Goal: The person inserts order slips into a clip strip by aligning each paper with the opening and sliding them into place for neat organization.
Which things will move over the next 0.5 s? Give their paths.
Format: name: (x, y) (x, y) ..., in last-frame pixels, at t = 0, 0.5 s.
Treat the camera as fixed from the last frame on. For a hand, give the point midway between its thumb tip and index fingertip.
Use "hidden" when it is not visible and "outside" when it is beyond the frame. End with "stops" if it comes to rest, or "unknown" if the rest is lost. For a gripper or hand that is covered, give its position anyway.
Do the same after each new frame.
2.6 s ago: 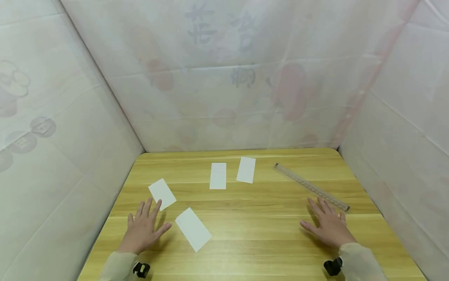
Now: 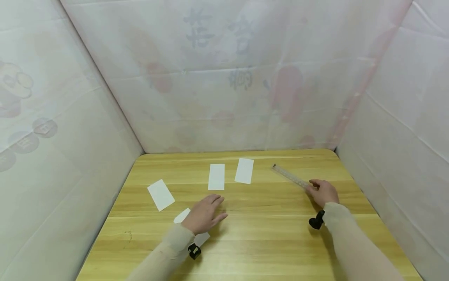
left hand: (231, 207) (247, 201)

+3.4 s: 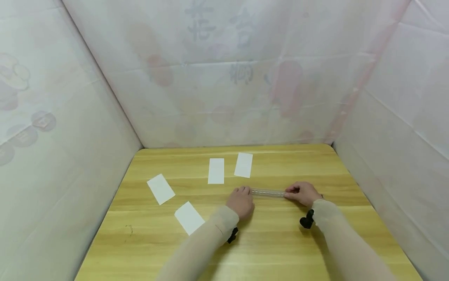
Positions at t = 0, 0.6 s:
clear plastic clip strip: (283, 194) (269, 195)
left hand: (260, 198) (248, 201)
right hand: (293, 195) (281, 196)

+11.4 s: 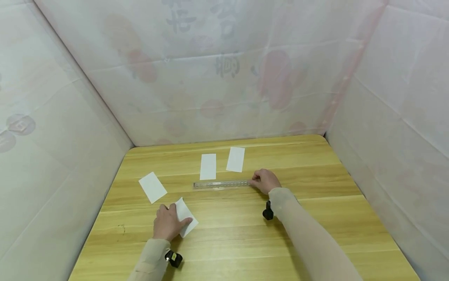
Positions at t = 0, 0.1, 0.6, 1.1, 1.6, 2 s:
white paper order slip: (182, 217) (181, 217) (181, 214) (181, 211) (181, 208) hidden
left hand: (188, 216) (188, 215) (186, 211) (184, 208) (178, 203) unknown

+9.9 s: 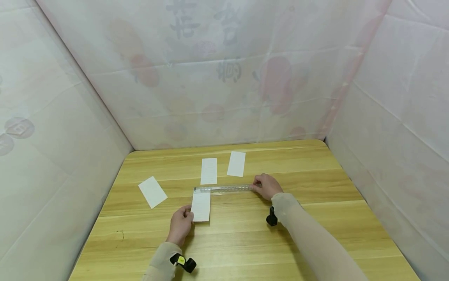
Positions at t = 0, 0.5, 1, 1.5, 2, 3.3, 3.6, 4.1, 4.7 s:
white paper order slip: (201, 205) (203, 205) (205, 205) (207, 205) (208, 205) (212, 205) (214, 205) stops
left hand: (198, 212) (200, 211) (202, 211) (204, 211) (204, 210) (209, 210) (211, 210) (213, 210) (213, 207)

